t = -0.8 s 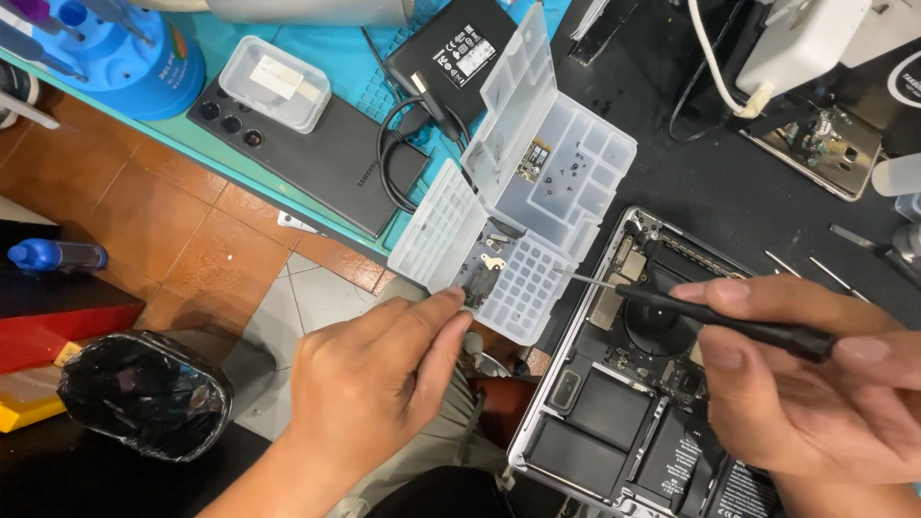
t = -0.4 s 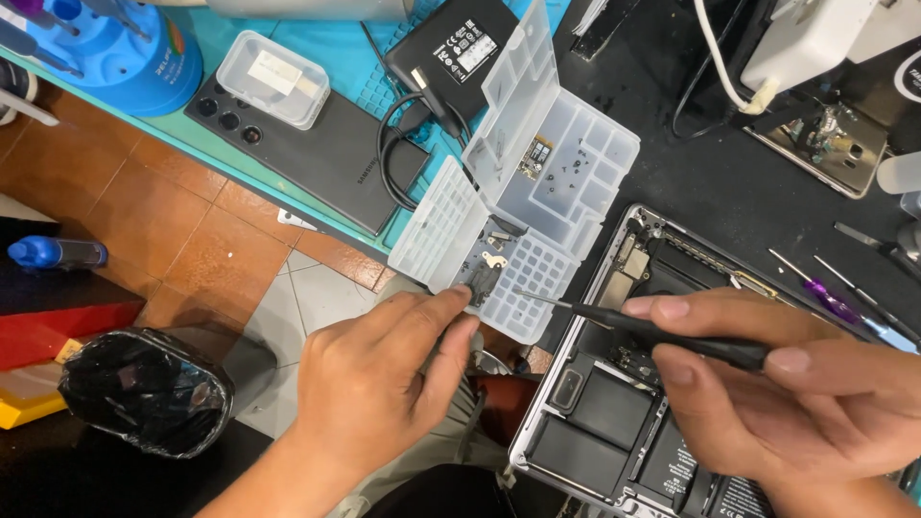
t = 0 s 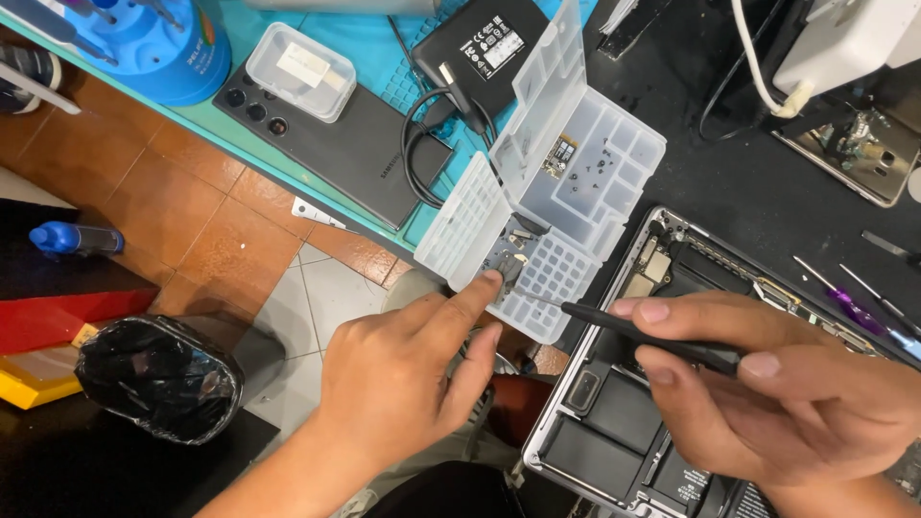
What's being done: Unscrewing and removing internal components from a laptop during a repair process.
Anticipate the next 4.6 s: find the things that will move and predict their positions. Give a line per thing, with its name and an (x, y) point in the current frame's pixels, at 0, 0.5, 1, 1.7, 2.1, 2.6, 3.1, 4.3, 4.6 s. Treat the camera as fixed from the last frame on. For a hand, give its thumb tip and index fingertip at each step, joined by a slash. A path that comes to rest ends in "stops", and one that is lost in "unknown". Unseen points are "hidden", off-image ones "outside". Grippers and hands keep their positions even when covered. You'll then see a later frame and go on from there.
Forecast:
black precision screwdriver: (640, 334) (642, 333) (652, 294) (671, 301) (677, 302) (677, 307) (666, 308) (679, 271) (684, 284)
left hand: (491, 332)/(491, 278) (479, 334)/(472, 316) (474, 335)/(464, 318) (493, 304)/(487, 286) (503, 303)/(500, 274) (510, 303)/(505, 279) (499, 305)/(493, 284) (500, 299)/(488, 264) (517, 307)/(505, 273)
right hand: (706, 384)/(701, 350) (677, 390)/(735, 336) (672, 312)/(754, 312) (697, 300)/(795, 310) (705, 296)/(710, 321) (711, 308)/(795, 293) (699, 311)/(753, 323) (724, 255)/(771, 269) (728, 263)/(729, 302)

